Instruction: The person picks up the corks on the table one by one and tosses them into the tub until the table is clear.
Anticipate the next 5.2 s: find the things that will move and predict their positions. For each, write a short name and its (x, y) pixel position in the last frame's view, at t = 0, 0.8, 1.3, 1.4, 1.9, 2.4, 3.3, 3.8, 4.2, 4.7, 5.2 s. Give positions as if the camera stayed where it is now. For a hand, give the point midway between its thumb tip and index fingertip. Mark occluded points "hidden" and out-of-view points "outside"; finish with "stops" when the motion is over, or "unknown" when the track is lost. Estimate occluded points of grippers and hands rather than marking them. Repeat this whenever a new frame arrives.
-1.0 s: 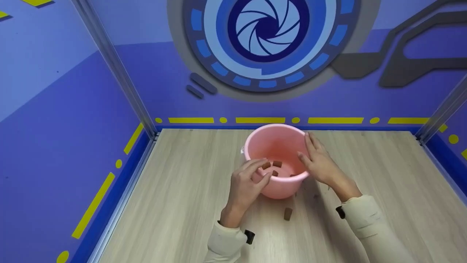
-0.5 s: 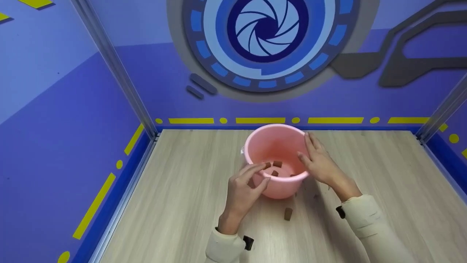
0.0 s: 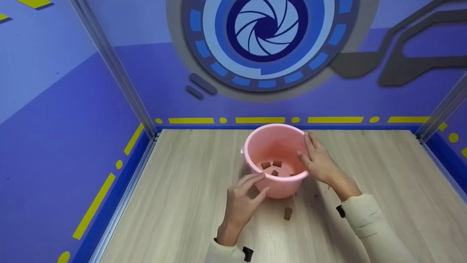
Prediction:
left hand: (270, 184) (282, 203) (287, 208) (287, 209) (291, 213) (293, 217) stops

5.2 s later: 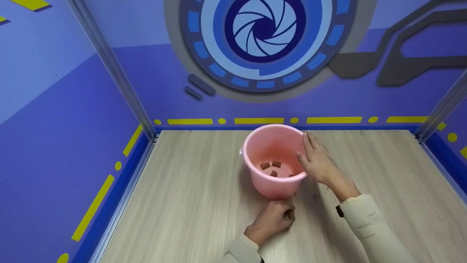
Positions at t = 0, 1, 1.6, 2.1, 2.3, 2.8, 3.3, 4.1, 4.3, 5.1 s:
brown cork: (290, 215) (290, 216) (289, 211) (286, 202) (287, 200) (289, 193) (284, 179) (276, 165) (276, 164) (272, 167)
left hand: (294, 220) (295, 219) (293, 215) (291, 205) (291, 202) (293, 195) (288, 180) (281, 166) stops

